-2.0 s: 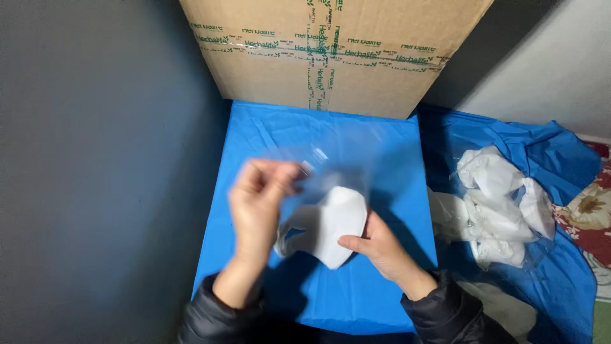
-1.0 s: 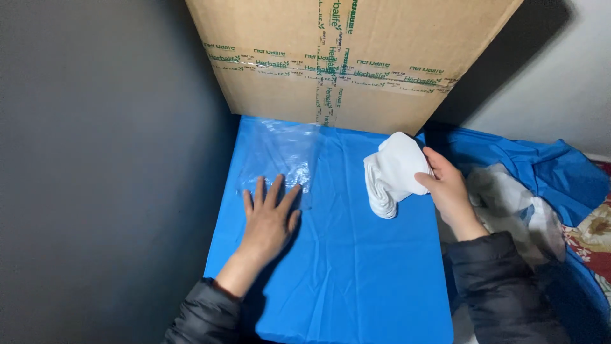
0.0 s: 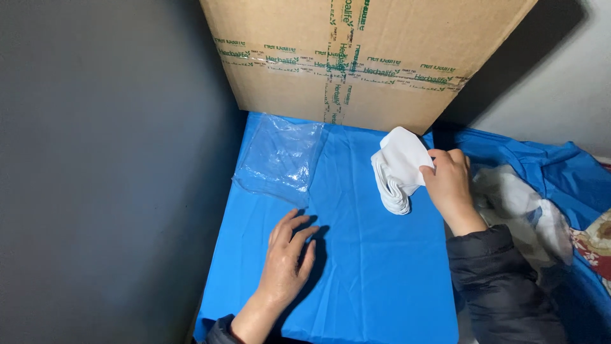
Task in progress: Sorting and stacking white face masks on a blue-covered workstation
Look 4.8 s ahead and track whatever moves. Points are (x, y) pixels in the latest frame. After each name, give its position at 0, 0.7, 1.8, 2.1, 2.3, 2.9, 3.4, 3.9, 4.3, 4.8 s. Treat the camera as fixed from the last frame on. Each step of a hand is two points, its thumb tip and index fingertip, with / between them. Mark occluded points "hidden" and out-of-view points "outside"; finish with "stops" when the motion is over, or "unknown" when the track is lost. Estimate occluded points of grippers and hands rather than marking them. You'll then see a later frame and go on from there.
white face mask: hidden (404, 154) (347, 224) stops
left hand: (314, 243)/(317, 227) (313, 242)/(317, 231) (302, 237)/(307, 221) (300, 238)/(304, 223) (303, 239)/(303, 223) (306, 238)/(306, 224) stops
right hand: (425, 168)/(429, 154) (424, 168)/(424, 160) (372, 239)/(369, 217) (376, 235)/(366, 224) (375, 238)/(367, 220) (416, 170)/(433, 150) (414, 176)/(430, 152) (422, 170)/(428, 156) (429, 167)/(425, 147) (436, 161)/(438, 160)

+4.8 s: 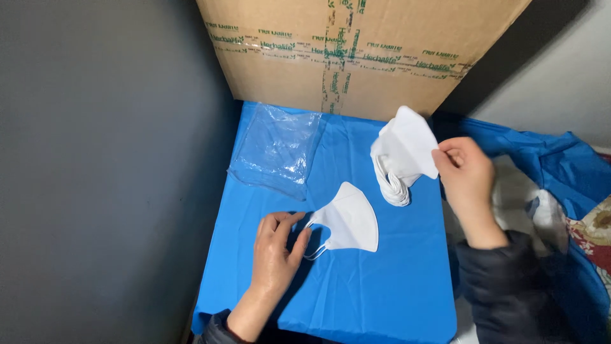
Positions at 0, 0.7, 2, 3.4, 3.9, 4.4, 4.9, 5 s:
white face mask: (408, 143) (349, 217) (348, 219) hidden hidden hidden hidden hidden
white face mask: hidden (406, 149) (406, 149) (349, 216) stops
right hand: (436, 151)/(439, 151) (379, 227)/(377, 202) (419, 159)/(446, 133) (376, 233)/(377, 211) (372, 232)/(368, 215) (396, 209)/(395, 195) (413, 163)/(429, 136) (412, 163)/(430, 138)

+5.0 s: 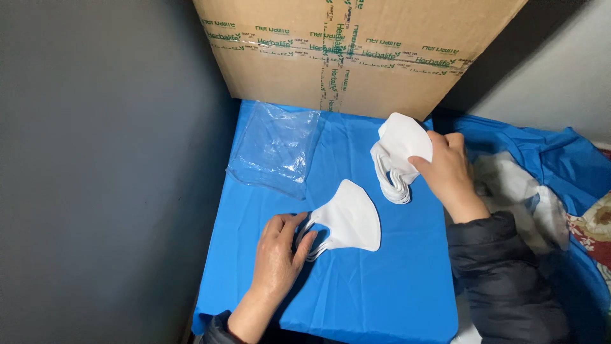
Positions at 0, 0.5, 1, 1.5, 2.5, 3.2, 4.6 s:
white face mask: (405, 143) (402, 143) (344, 215) (348, 215) stops
left hand: (314, 233)/(304, 213) (312, 233)/(304, 212) (316, 247)/(286, 204) (304, 234)/(308, 213) (314, 234)/(305, 212) stops
right hand: (413, 160)/(430, 135) (426, 149)/(423, 140) (379, 232)/(374, 206) (380, 227)/(376, 202) (422, 159)/(434, 135) (415, 165)/(430, 133) (422, 156)/(427, 147)

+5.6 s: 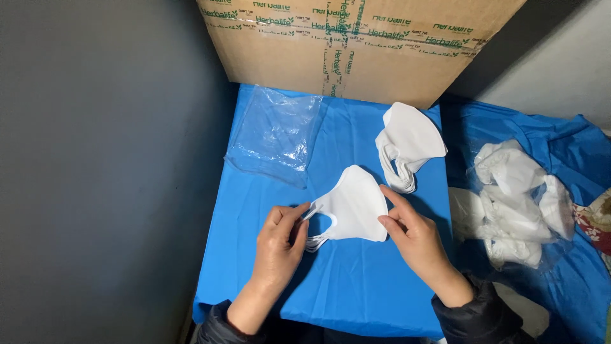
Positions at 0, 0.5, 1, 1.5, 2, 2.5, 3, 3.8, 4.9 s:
white face mask: (413, 134) (413, 134) (413, 134) (411, 130) (371, 186) (354, 203) stops
left hand: (305, 222)/(308, 204) (311, 225)/(308, 203) (315, 224)/(307, 202) (314, 222)/(305, 201) (318, 248)/(298, 194) (308, 223)/(307, 202) (310, 224)/(309, 204) (317, 225)/(306, 202) (315, 226)/(305, 198)
right hand: (382, 222)/(384, 189) (379, 220)/(372, 200) (419, 149)/(452, 112) (420, 152)/(437, 122) (410, 206)/(407, 192) (385, 219)/(385, 191) (380, 217)/(376, 196) (424, 161)/(428, 138) (439, 139)/(439, 135)

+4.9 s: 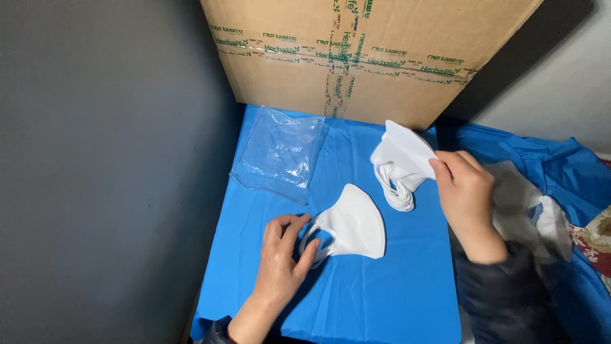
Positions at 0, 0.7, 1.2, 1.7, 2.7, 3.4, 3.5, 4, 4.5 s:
white face mask: (405, 152) (355, 220) (352, 222) (354, 227) (354, 227) (354, 227) hidden hidden hidden
white face mask: hidden (412, 155) (412, 155) (412, 155) (409, 151) (382, 183) (364, 214) (357, 219) (353, 223)
left hand: (317, 242)/(307, 215) (309, 238)/(306, 215) (315, 244)/(310, 219) (317, 242)/(307, 218) (319, 240)/(305, 216) (315, 250)/(300, 209) (312, 265)/(298, 211) (310, 241)/(310, 218) (309, 243)/(311, 220)
right hand: (436, 160)/(435, 156) (386, 236)/(386, 205) (379, 235)/(377, 212) (390, 223)/(390, 200) (419, 171)/(433, 143) (424, 193)/(423, 190) (407, 220)/(405, 216) (388, 230)/(388, 207) (381, 231)/(376, 212)

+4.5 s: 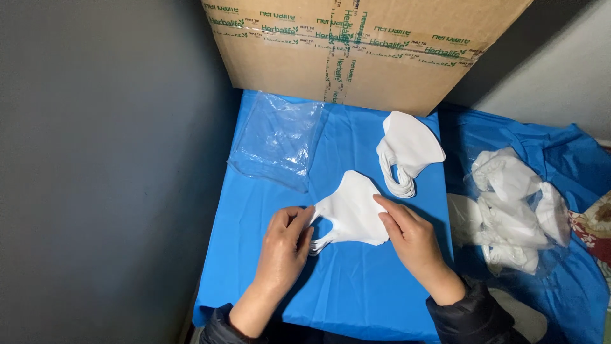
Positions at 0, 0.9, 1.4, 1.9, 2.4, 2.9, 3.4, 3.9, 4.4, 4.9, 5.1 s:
white face mask: (413, 141) (413, 141) (409, 139) (403, 160) (358, 209) stops
left hand: (309, 230)/(311, 207) (317, 228)/(309, 204) (317, 228)/(309, 203) (320, 240)/(302, 193) (312, 229)/(313, 209) (313, 228)/(314, 208) (309, 226)/(313, 208) (318, 229)/(307, 201) stops
right hand: (381, 217)/(376, 198) (420, 153)/(443, 122) (419, 156)/(434, 132) (433, 180)/(435, 176) (391, 228)/(389, 201) (384, 221)/(379, 203) (381, 224)/(378, 203) (419, 156)/(442, 125) (415, 158)/(435, 128) (417, 161)/(434, 129) (436, 145)/(436, 139)

